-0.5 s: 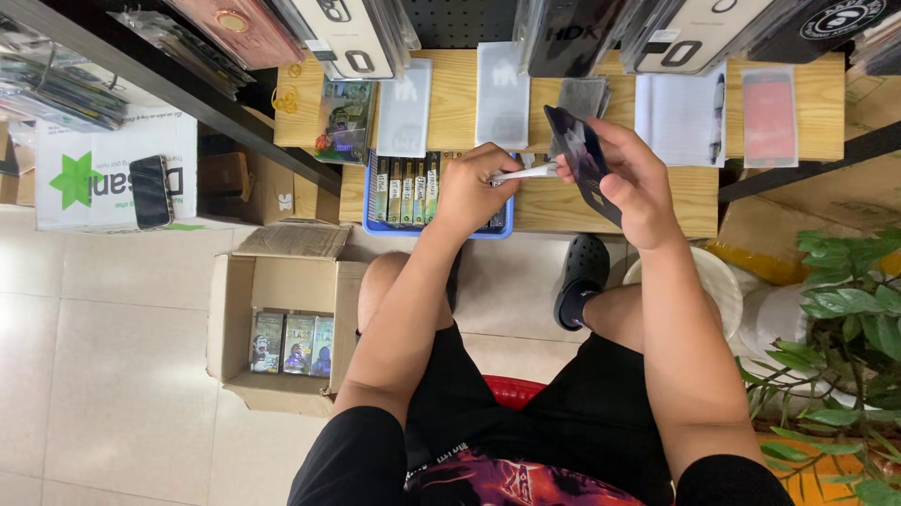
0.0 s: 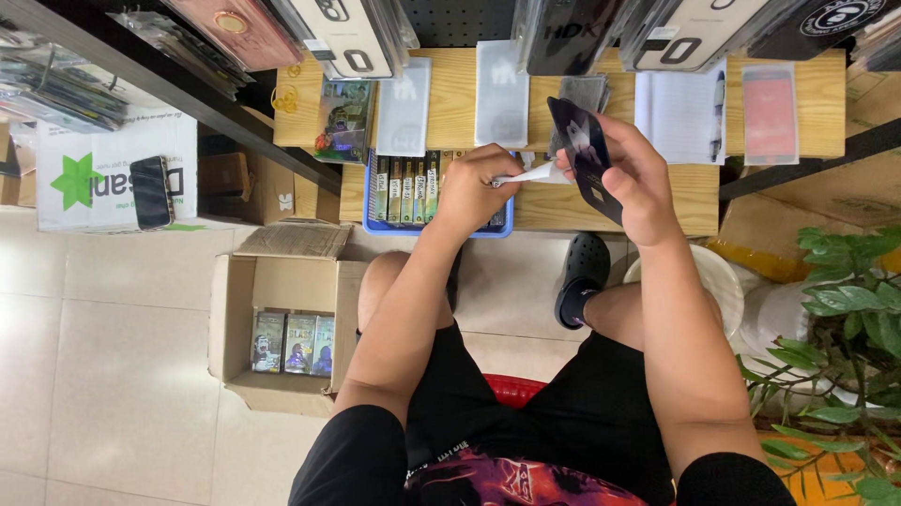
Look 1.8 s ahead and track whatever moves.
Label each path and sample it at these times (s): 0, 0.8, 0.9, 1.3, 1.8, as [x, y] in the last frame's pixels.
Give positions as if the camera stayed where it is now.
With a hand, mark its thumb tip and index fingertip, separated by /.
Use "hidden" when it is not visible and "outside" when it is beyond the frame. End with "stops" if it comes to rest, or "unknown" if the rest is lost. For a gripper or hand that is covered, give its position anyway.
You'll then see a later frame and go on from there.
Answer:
dark glossy screen protector: [587, 159] [605, 148] [619, 142] stops
right hand: [604, 173]/[583, 119] [633, 145]/[593, 116] [651, 137]/[609, 107] [652, 134]/[612, 104] [650, 130]/[612, 112]

